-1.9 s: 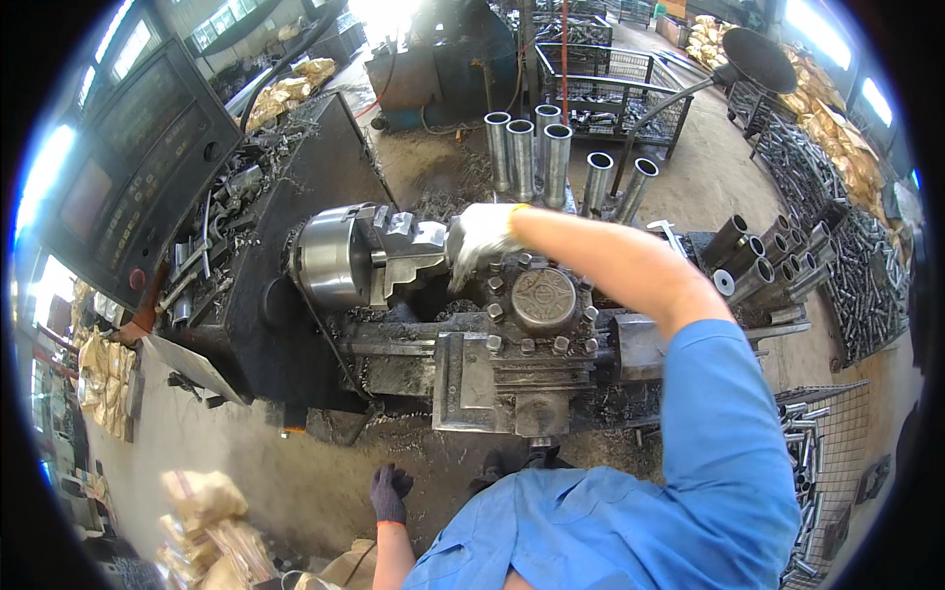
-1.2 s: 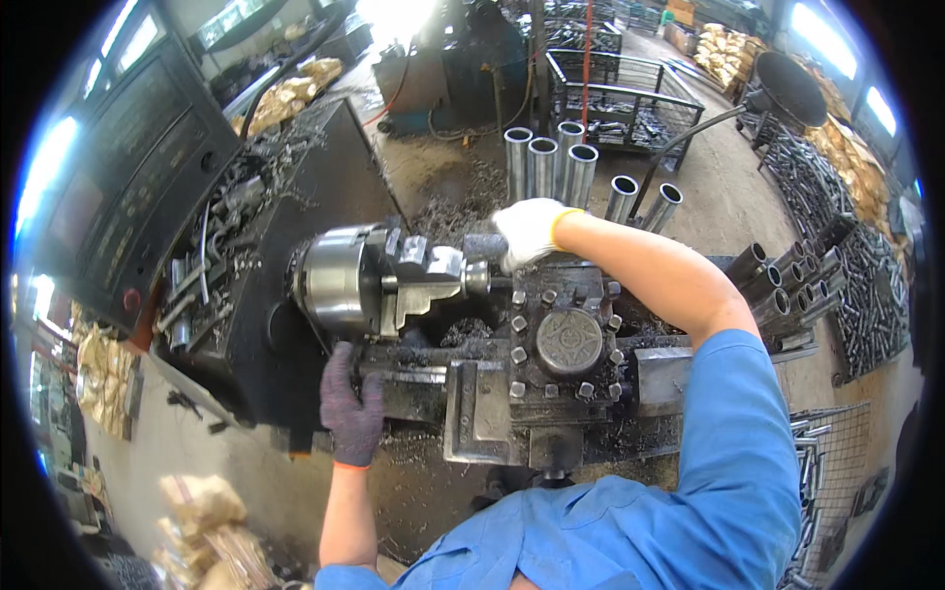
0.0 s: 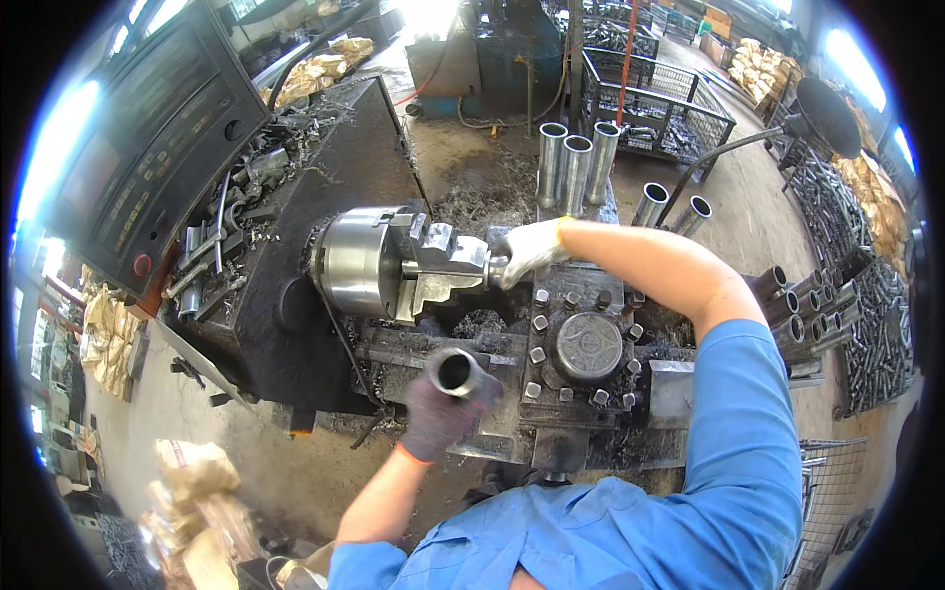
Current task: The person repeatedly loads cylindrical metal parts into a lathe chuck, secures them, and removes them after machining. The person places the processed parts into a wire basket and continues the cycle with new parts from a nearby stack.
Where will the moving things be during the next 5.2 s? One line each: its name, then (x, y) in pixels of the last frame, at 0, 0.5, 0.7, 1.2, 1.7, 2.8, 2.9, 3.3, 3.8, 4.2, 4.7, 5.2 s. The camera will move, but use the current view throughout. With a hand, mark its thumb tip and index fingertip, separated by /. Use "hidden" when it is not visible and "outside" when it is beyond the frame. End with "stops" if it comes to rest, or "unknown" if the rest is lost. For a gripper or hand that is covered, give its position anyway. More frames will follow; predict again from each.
flared steel tube: (459, 376) (386, 314) (389, 275) (500, 391) (501, 390) (460, 377) (443, 375) (408, 379) (519, 252) (514, 272) (505, 273) (492, 262)
flared steel tube: (496, 273) (495, 270) (501, 271) (542, 251) (437, 445) (567, 455) stops
split metal clamping sleeve: hidden hidden hidden (552, 247) (464, 449) (472, 424) (419, 390) (432, 389) (524, 251) (515, 272) (504, 273) hidden
left hand: (492, 387)/(470, 360) (432, 308)/(399, 282) (430, 286)/(405, 269) (522, 404)/(500, 367) (453, 441)/(453, 415) (446, 356)/(443, 330) (394, 345)/(425, 340) (358, 360)/(409, 341) (403, 391)/(412, 376) (351, 447)/(362, 441) (309, 435)/(317, 433) (282, 437)/(299, 445)
right hand: (508, 288)/(506, 269) (504, 292)/(499, 271) (522, 297)/(521, 263) (586, 267)/(581, 233) (469, 491)/(484, 435) (481, 473)/(490, 450) (478, 443)/(490, 428) (424, 426)/(463, 394) (559, 257)/(546, 228) (538, 300)/(543, 275) (522, 298)/(519, 264) (497, 285)/(493, 244)

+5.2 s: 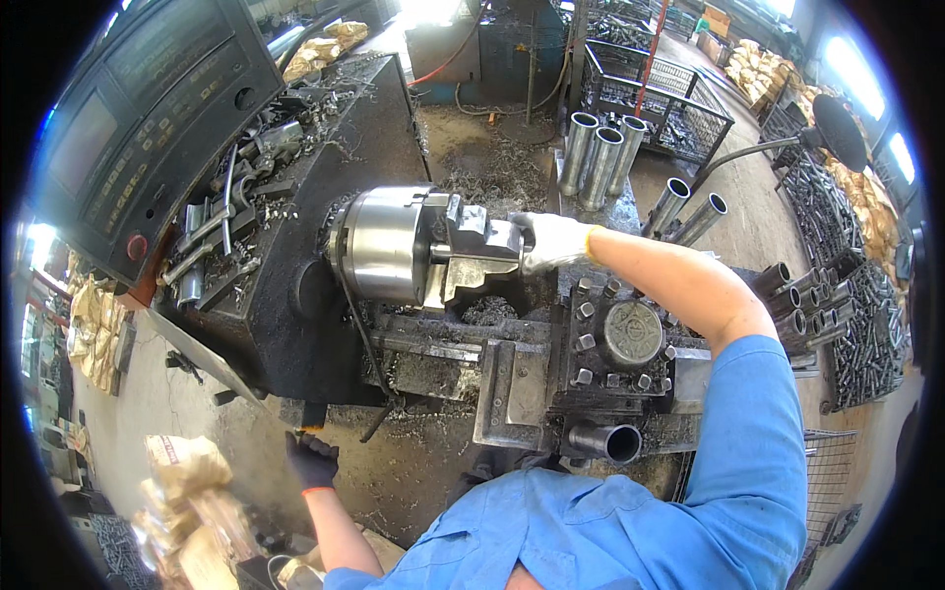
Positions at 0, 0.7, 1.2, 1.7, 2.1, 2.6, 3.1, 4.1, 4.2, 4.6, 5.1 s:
flared steel tube: (604, 441) (604, 441) (604, 441) (489, 520) outside outside stops
left hand: (286, 433)/(304, 440) (205, 239)/(172, 216) (429, 441)/(419, 422) (447, 574)/(438, 561) outside outside outside unknown
right hand: (524, 271)/(516, 230) (695, 400)/(701, 377) (647, 454)/(654, 425) (491, 501)/(491, 481) outside outside unknown

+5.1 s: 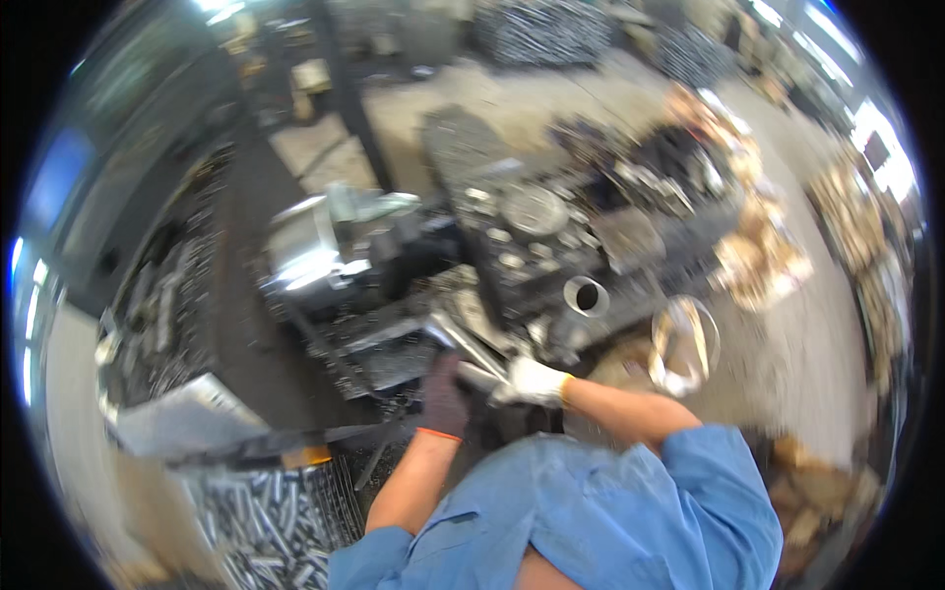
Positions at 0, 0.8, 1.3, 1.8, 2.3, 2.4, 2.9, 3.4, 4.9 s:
flared steel tube: (579, 307) (579, 307) (450, 402) (406, 309) (447, 203) (440, 210) (428, 214) (428, 207) hidden
flared steel tube: (470, 348) (668, 305) hidden hidden hidden hidden hidden hidden hidden
split metal clamping sleeve: (475, 378) (465, 395) (469, 335) (406, 303) (453, 199) (440, 211) hidden hidden hidden
left hand: (455, 349)/(459, 337) (419, 372)/(464, 360) (421, 368)/(453, 364) (345, 322)/(366, 282) (364, 427)/(370, 411) (345, 462)/(351, 449) (301, 490)/(318, 482) (314, 475)/(326, 479) (748, 536)/(753, 525)
right hand: (492, 403)/(514, 397) (660, 322)/(662, 303) (492, 366)/(480, 340) (410, 352)/(417, 295) (475, 206)/(462, 187) (464, 224)/(455, 203) (448, 233)/(444, 214) (437, 208)/(406, 167) (469, 578)/(459, 578)

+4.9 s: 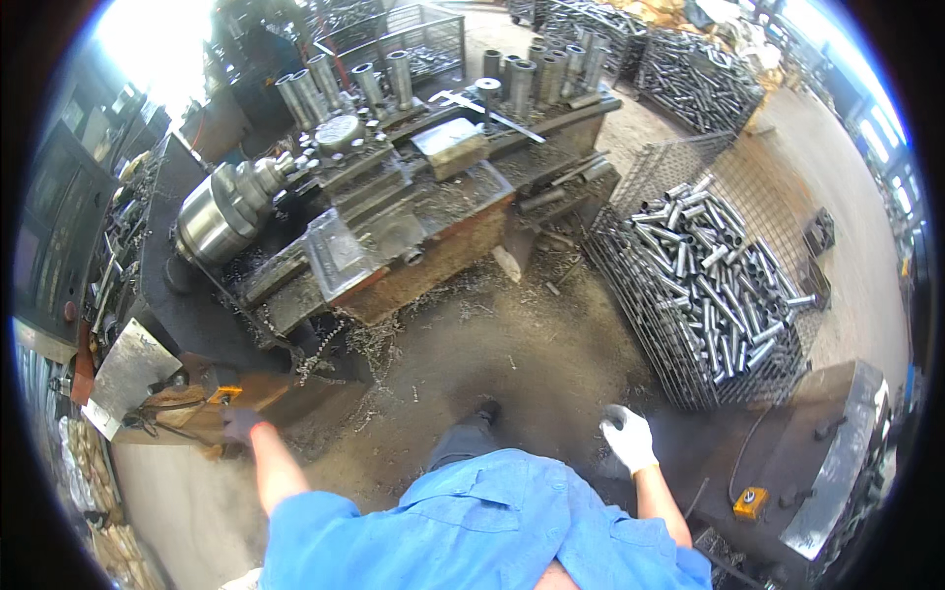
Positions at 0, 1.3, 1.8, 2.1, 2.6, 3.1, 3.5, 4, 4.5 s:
flared steel tube: hidden hidden hidden (663, 240) (548, 306) (472, 436) (346, 371) (315, 246) (334, 235)
flared steel tube: hidden hidden hidden (676, 273) (674, 298) (662, 226) (550, 214) (344, 96) (330, 88)
left hand: (240, 400)/(236, 410) (589, 273)/(580, 283) (663, 278)/(653, 291) (668, 244)/(660, 248) (550, 309)/(536, 313) (479, 425)/(461, 430) (365, 367)/(343, 363) (343, 245)/(323, 236) (245, 238)/(205, 215)
right hand: (606, 425)/(609, 412) (678, 317)/(677, 316) (670, 319)/(671, 327) (680, 289)/(681, 285) (675, 314)/(682, 318) (654, 251)/(656, 241) (549, 236)/(539, 215) (341, 107)/(349, 92) (325, 144)/(341, 142)

